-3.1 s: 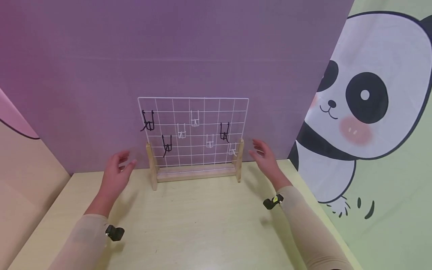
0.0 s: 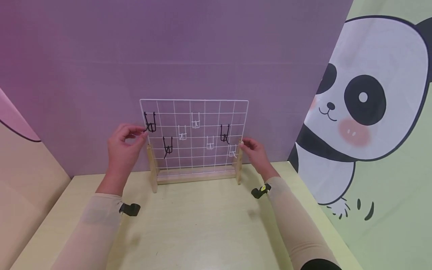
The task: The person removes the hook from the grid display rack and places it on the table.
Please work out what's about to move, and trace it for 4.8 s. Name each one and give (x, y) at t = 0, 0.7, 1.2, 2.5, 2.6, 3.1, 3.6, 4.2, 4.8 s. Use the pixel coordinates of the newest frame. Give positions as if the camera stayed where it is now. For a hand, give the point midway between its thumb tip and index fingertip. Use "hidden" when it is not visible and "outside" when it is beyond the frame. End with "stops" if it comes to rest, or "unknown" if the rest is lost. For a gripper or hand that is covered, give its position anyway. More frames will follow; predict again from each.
black wire hook: (151, 124) (150, 122) (149, 123) (148, 156) (150, 158) (155, 166) (161, 171) (164, 176) (166, 181)
left hand: (143, 132) (142, 127) (138, 126) (139, 158) (140, 160) (146, 167) (152, 171) (157, 176) (160, 180)

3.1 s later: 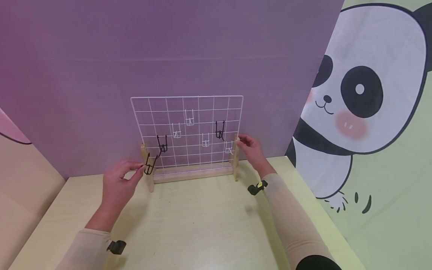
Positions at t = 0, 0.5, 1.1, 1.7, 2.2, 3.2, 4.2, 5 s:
black wire hook: (150, 166) (156, 170) (160, 175) (162, 180) (164, 183) (166, 186) (165, 183) (164, 183)
left hand: (141, 167) (147, 171) (152, 176) (155, 179) (158, 183) (164, 192) (161, 195) (161, 198)

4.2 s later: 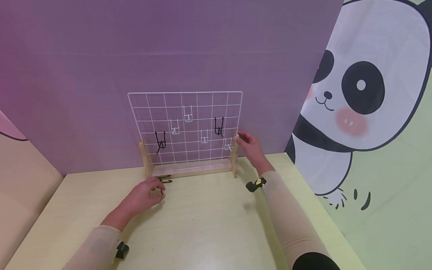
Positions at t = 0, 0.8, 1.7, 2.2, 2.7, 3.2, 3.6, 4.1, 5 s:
left hand: (160, 192) (159, 195) (159, 193) (157, 188) (154, 179) (152, 163) (154, 155) stops

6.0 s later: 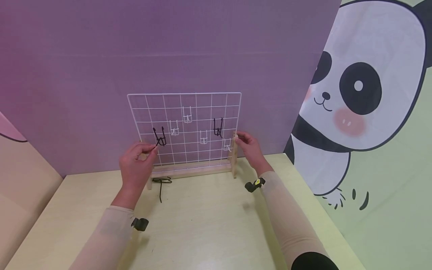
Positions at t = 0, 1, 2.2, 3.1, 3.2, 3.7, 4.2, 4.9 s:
black wire hook: (161, 139) (159, 143) (170, 150) (179, 161) (179, 162) (181, 168) (182, 174) (182, 178)
left hand: (153, 148) (150, 151) (158, 156) (168, 169) (169, 171) (170, 175) (173, 178) (173, 182)

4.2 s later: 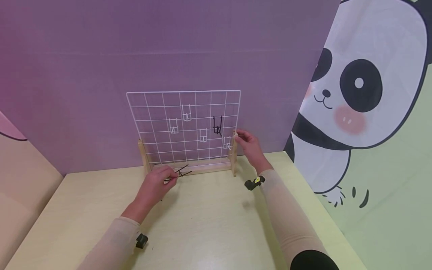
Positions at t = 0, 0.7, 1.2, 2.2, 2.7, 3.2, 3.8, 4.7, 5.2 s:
left hand: (173, 177) (173, 180) (175, 182) (179, 187) (180, 190) (180, 191) (180, 191) (176, 170) (171, 152)

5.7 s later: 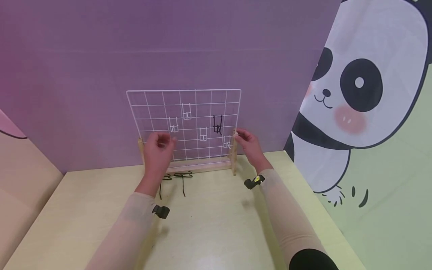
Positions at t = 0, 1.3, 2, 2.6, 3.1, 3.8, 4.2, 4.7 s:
white wire hook: (173, 127) (174, 125) (174, 122) (176, 127) (182, 135) (190, 143) (194, 149) (199, 153)
left hand: (169, 138) (169, 131) (167, 125) (168, 131) (172, 138) (179, 145) (185, 151) (189, 157)

